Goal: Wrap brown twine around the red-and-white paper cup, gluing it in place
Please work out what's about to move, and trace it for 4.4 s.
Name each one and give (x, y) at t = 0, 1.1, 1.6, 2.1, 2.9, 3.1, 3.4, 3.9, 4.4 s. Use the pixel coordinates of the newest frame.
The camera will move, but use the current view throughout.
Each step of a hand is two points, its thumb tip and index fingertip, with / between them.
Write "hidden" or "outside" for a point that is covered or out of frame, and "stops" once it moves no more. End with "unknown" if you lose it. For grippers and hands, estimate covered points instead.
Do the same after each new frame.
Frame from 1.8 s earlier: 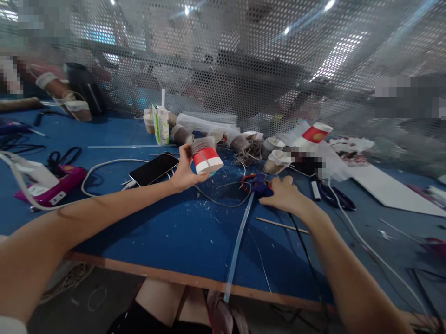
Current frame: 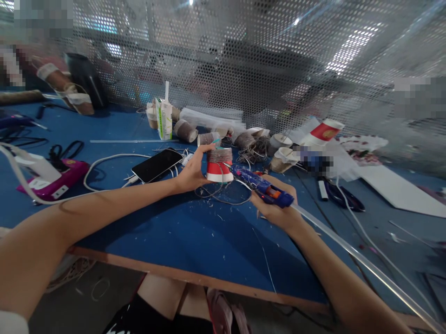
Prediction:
red-and-white paper cup partly wrapped in twine: (220, 164) (220, 165) (219, 161) (217, 161) (213, 156) (216, 159) (224, 172) stops
blue hot glue gun with long glue stick: (263, 187) (270, 181) (264, 182) stops
brown twine strand: (219, 193) (221, 193) (219, 191) (210, 195) (249, 174) (245, 171) (238, 192) (248, 183) (243, 189)
left hand: (221, 182)/(214, 148) (221, 182)/(212, 149) (221, 181)/(209, 146) (221, 179)/(208, 145) (212, 169)/(206, 142) (217, 177)/(211, 144) (221, 189)/(222, 155) (221, 188)/(222, 153) (221, 192)/(220, 155)
right hand: (248, 190)/(260, 196) (258, 187)/(268, 192) (264, 188)/(278, 170) (236, 188)/(232, 199) (285, 166)/(288, 176) (284, 176)/(278, 181) (254, 190)/(249, 194) (289, 168)/(279, 182) (278, 175)/(268, 189)

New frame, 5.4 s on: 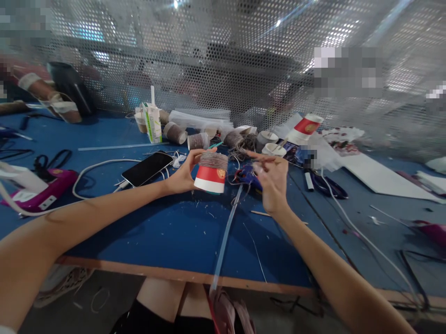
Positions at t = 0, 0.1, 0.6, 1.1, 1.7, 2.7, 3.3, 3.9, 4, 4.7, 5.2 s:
red-and-white paper cup partly wrapped in twine: (211, 173) (210, 172) (215, 175) (213, 171) (211, 173) (207, 159) stops
blue hot glue gun with long glue stick: (249, 176) (249, 176) (249, 176) (249, 176) (249, 180) (262, 175) (241, 187) (244, 185) (247, 185) (250, 178) (247, 178)
brown twine strand: (237, 166) (234, 170) (231, 182) (227, 190) (231, 175) (220, 181) (215, 186) (215, 184) stops
left hand: (210, 194)/(207, 156) (209, 197)/(207, 156) (213, 193)/(211, 152) (212, 186)/(209, 154) (211, 183)/(215, 156) (211, 178)/(196, 143) (214, 180)/(203, 147) (213, 180)/(201, 146) (213, 180)/(200, 145) (212, 186)/(199, 148) (211, 184)/(199, 146)
right hand: (254, 168)/(256, 161) (226, 194)/(239, 158) (220, 190)/(234, 162) (230, 192)/(238, 191) (248, 193)/(254, 175) (240, 183)/(247, 185) (234, 191)/(237, 195) (237, 189)/(247, 197) (238, 188)/(247, 196) (244, 183)/(251, 191) (252, 185)/(255, 167)

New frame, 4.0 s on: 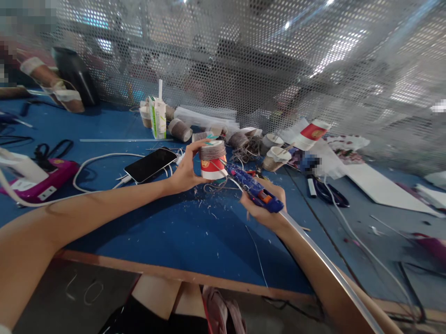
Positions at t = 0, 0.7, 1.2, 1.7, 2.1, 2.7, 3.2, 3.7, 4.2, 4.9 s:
red-and-white paper cup partly wrapped in twine: (213, 161) (215, 162) (215, 161) (212, 156) (216, 169) (213, 165) (217, 172) stops
brown twine strand: (220, 185) (223, 185) (223, 184) (229, 175) (241, 177) (234, 178) (236, 182) (231, 190) (238, 184) (241, 180)
left hand: (217, 181)/(207, 144) (216, 187)/(206, 147) (216, 184)/(205, 145) (214, 180)/(202, 145) (211, 184)/(211, 155) (213, 184)/(210, 148) (213, 192)/(216, 155) (212, 192)/(216, 156) (213, 196)/(214, 155) (210, 200)/(213, 154)
right hand: (243, 191)/(252, 199) (248, 186)/(256, 195) (256, 188)/(260, 170) (244, 182)/(250, 186) (251, 172)/(264, 176) (247, 182)/(246, 184) (265, 169)/(257, 185) (237, 193)/(235, 204) (284, 178)/(272, 194) (285, 170)/(270, 189)

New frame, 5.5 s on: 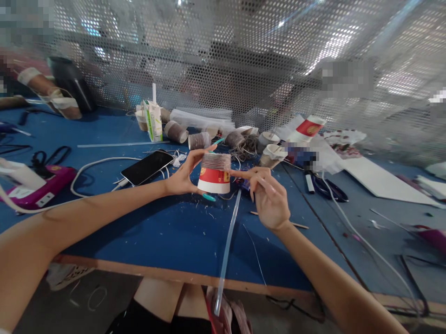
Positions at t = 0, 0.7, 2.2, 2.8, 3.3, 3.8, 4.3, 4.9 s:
red-and-white paper cup partly wrapped in twine: (215, 173) (216, 175) (193, 142) (207, 156) (210, 161) stops
blue hot glue gun with long glue stick: (247, 184) (247, 184) (247, 180) (259, 164) (242, 190) (236, 193) (236, 193) (246, 189)
brown twine strand: (236, 179) (240, 174) (217, 165) (214, 185) (214, 188) (212, 190) stops
left hand: (206, 200)/(209, 154) (209, 202)/(210, 157) (197, 158)/(178, 135) (209, 175)/(195, 141) (204, 173)/(202, 146) (209, 176)/(206, 149) (209, 176)/(205, 149) (210, 177)/(202, 147)
right hand: (266, 180)/(255, 196) (274, 180)/(268, 181) (247, 183)/(258, 176) (253, 178)/(261, 169) (235, 193)/(243, 194) (236, 195)/(243, 199) (238, 195)/(247, 199) (241, 193)/(256, 198)

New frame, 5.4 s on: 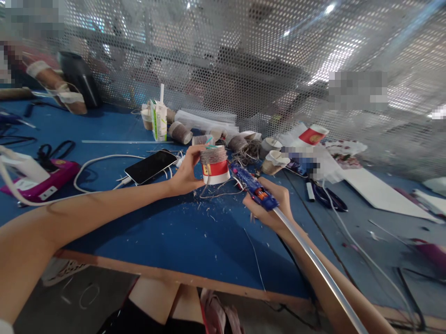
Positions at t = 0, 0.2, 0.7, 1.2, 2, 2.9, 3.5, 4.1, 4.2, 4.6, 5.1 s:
red-and-white paper cup partly wrapped in twine: (215, 165) (215, 164) (213, 160) (218, 167) (213, 165) (219, 177) stops
brown twine strand: (213, 194) (213, 194) (214, 189) (240, 174) (238, 167) (239, 180) stops
left hand: (214, 182)/(206, 151) (215, 184)/(205, 150) (214, 183)/(203, 145) (212, 187)/(211, 153) (207, 182)/(208, 148) (209, 192)/(218, 159) (211, 195)/(218, 161) (211, 198)/(212, 158) (211, 199)/(212, 157) (213, 199)/(214, 159) (211, 203)/(213, 161)
right hand: (247, 194)/(257, 200) (246, 190)/(256, 188) (230, 192)/(242, 186) (255, 176)/(271, 183) (277, 176)/(265, 182) (268, 187)/(257, 201) (275, 196)/(261, 208) (281, 174)/(266, 194) (283, 172)/(270, 189) (271, 186)/(257, 198) (274, 173)/(267, 184)

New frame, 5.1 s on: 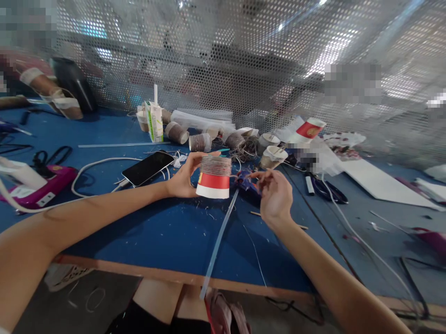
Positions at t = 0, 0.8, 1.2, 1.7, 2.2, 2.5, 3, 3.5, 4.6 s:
red-and-white paper cup partly wrapped in twine: (215, 177) (219, 180) (219, 178) (210, 158) (198, 147) (181, 140) (207, 153) (215, 164) (214, 163)
blue hot glue gun with long glue stick: (248, 184) (248, 184) (248, 184) (248, 184) (248, 184) (249, 185) (253, 172) (245, 190) (238, 190)
brown twine strand: (238, 175) (235, 186) (236, 183) (231, 169) (222, 170) (213, 163) (216, 182) (223, 206) (219, 202)
left hand: (209, 201)/(209, 159) (213, 195)/(217, 157) (212, 196)/(217, 157) (205, 170)/(207, 148) (200, 166)/(185, 138) (173, 144)/(171, 134) (206, 176)/(194, 144) (210, 181)/(209, 148) (209, 180)/(206, 148)
right hand: (270, 168)/(264, 179) (219, 196)/(240, 164) (225, 190)/(237, 163) (235, 192)/(236, 181) (240, 184)/(252, 176) (244, 200)/(252, 191) (251, 181)/(257, 175) (239, 194)/(250, 197) (240, 194)/(251, 201)

